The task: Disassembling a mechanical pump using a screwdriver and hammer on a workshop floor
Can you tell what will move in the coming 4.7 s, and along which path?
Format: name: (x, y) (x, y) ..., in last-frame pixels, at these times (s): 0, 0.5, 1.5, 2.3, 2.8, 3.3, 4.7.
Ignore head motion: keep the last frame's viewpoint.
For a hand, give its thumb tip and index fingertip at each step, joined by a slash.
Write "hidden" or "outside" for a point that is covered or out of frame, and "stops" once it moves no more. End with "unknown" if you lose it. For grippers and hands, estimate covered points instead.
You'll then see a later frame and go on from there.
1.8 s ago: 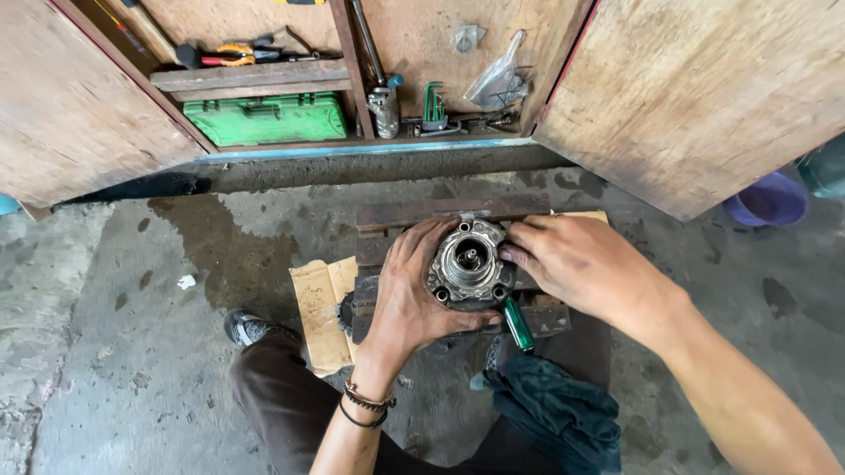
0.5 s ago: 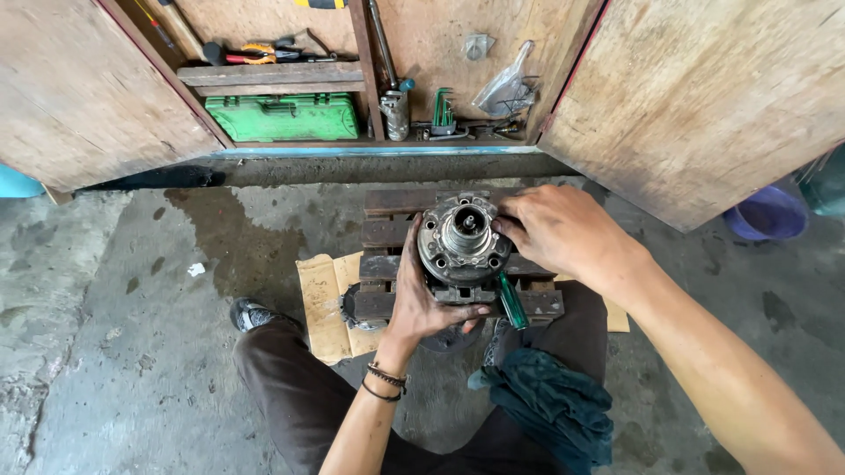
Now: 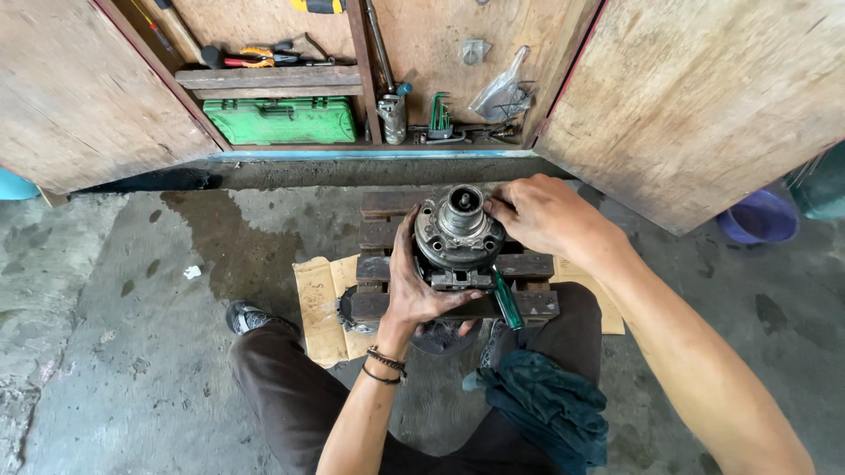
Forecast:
metal pump body: (458, 239) (450, 226) (452, 224) (454, 220) (507, 220) stops
bunch of long black bolts: hidden hidden hidden hidden (572, 301) (572, 301) (551, 308)
left hand: (484, 298)/(421, 210) (471, 284)/(413, 197) (471, 290)/(413, 199) (458, 284)/(419, 219) (439, 360)/(445, 355) (473, 375)/(490, 368) (481, 376)/(473, 369)
right hand: (490, 198)/(494, 214) (486, 187)/(480, 194) (496, 191)/(490, 186) (632, 201)/(635, 209) (690, 292)/(685, 308) (628, 337)/(629, 343) (558, 331)/(562, 328)

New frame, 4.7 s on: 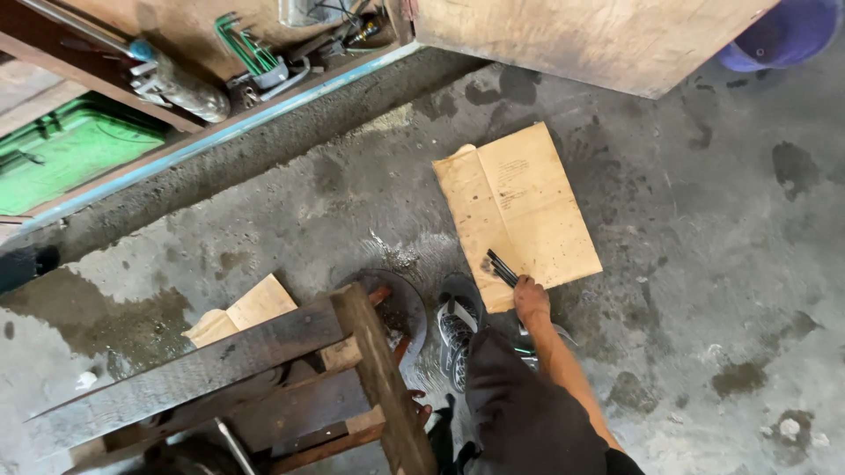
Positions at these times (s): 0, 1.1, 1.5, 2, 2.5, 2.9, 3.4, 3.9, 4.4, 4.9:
bunch of long black bolts: (506, 270) (519, 278) (801, 328) outside outside outside outside outside outside outside
left hand: (432, 407)/(423, 396) outside/(426, 472) outside outside outside outside unknown
right hand: (523, 289)/(527, 283) (529, 289)/(528, 286) (760, 338)/(745, 338) outside outside outside outside outside outside unknown

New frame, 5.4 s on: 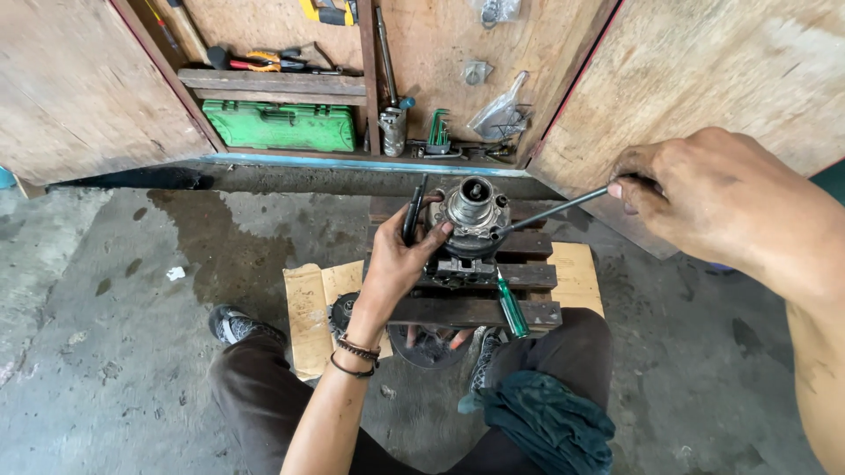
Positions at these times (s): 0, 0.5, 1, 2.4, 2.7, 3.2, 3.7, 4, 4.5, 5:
long black bolt: (561, 207) (534, 202) (521, 202) (509, 206) (507, 209) (504, 214) (503, 219) (503, 217) (496, 241) (498, 240)
left hand: (449, 230)/(444, 199) (447, 228)/(442, 204) (448, 231)/(443, 205) (447, 234)/(441, 204) (446, 233)/(440, 203) (448, 234)/(442, 206) (459, 257)/(440, 207) (459, 256)/(440, 206) (469, 268)/(443, 214) (468, 265)/(442, 214)
right hand: (637, 202)/(668, 213) (602, 181)/(619, 184) (563, 150)/(585, 165) (537, 172)/(553, 170) (538, 181)/(542, 169) (523, 169)/(555, 195) (505, 192)/(535, 183) (508, 187)/(545, 200) (508, 221)/(523, 227) (518, 236)/(505, 224)

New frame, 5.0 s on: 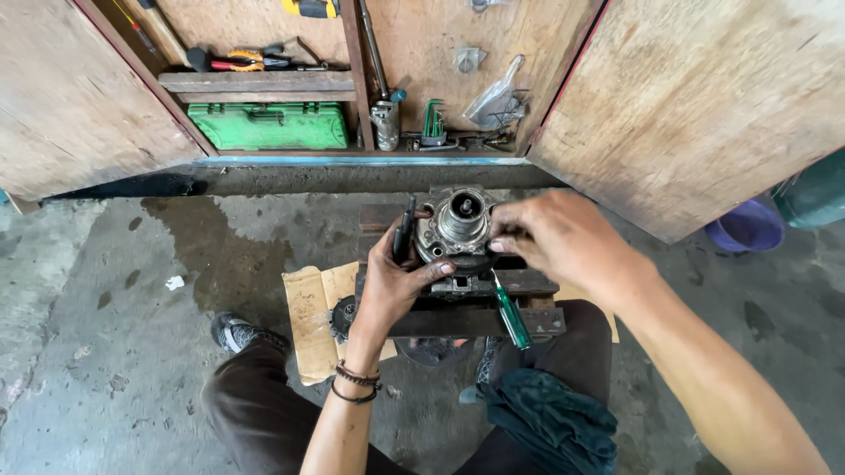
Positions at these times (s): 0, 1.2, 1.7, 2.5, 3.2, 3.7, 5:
bunch of long black bolts: (404, 234) (408, 231) (404, 234) (399, 233) (404, 234) (396, 239) (386, 309)
left hand: (462, 272)/(432, 218) (462, 264)/(434, 209) (462, 261)/(433, 204) (450, 232)/(437, 241) (445, 222)/(430, 245) (425, 235)/(408, 206) (362, 281)/(393, 291)
right hand: (513, 240)/(499, 227) (505, 237)/(501, 231) (529, 241)/(518, 220) (490, 214)/(477, 194) (485, 220)/(479, 194) (504, 195)/(476, 176) (432, 352)/(435, 337)

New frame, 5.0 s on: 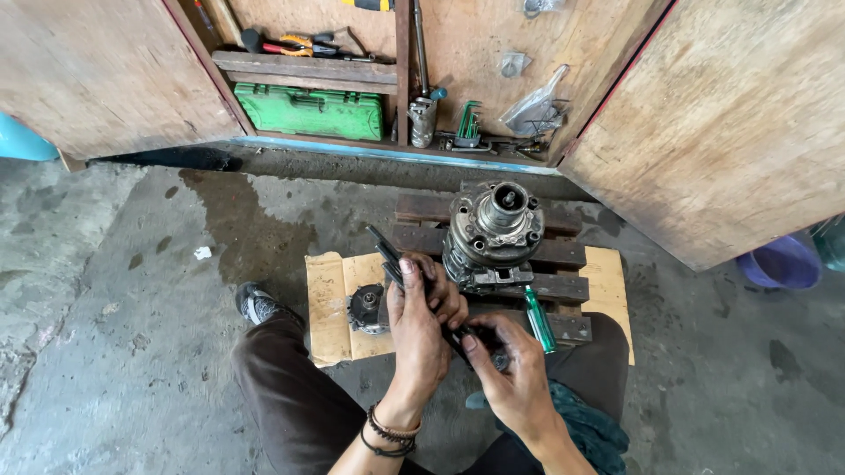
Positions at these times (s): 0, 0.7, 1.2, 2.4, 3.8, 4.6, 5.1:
bunch of long black bolts: (422, 293) (435, 293) (408, 293) (424, 236) (428, 235) stops
long black bolt: hidden hidden (528, 257) (481, 223) (485, 241) hidden hidden
left hand: (405, 263)/(432, 276) (421, 262)/(453, 234) (390, 252)/(420, 239) (463, 237)/(463, 211) (466, 240)/(465, 219) stops
right hand: (462, 340)/(464, 327) (477, 324)/(451, 327) (597, 307)/(571, 294) (490, 181)/(525, 195) (521, 203)/(543, 219) (507, 216)/(529, 223) (505, 231)/(518, 223)

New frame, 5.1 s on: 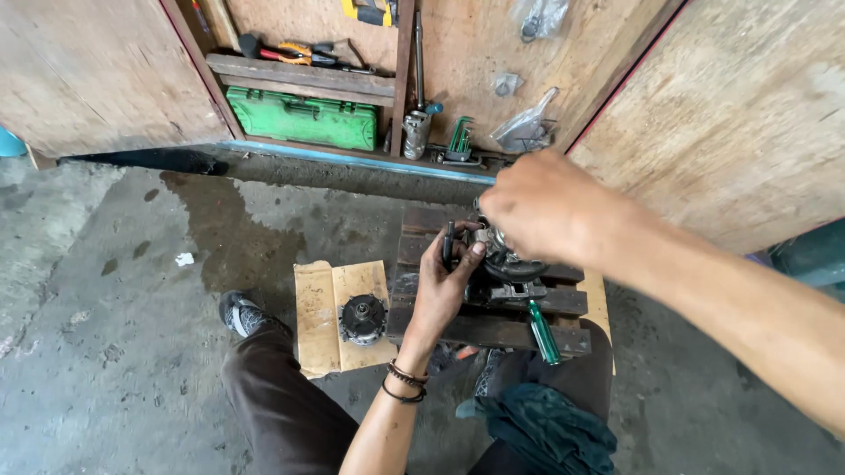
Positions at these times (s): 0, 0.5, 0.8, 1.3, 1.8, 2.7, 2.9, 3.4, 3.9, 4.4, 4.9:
bunch of long black bolts: (449, 247) (447, 247) (448, 247) (446, 256) (451, 257) (464, 265) (461, 260) (465, 249) (457, 243) (462, 245) (457, 252)
left hand: (481, 245)/(480, 227) (478, 242)/(477, 225) (478, 243)/(477, 223) (489, 252)/(474, 208) (495, 263)/(473, 210) (511, 287)/(487, 230) (502, 288)/(486, 231) (494, 280)/(489, 220) (486, 280)/(480, 225) (494, 278)/(487, 222) (500, 284)/(490, 228)
right hand: (520, 241)/(534, 233) (526, 235)/(540, 231) (510, 221)/(523, 214) (521, 239)/(535, 223) (525, 243)/(540, 238) (526, 245)/(539, 232) (526, 248)/(545, 236) (527, 222)/(534, 215) (508, 237)/(510, 228) (518, 243)/(525, 240) (519, 241)/(524, 239)

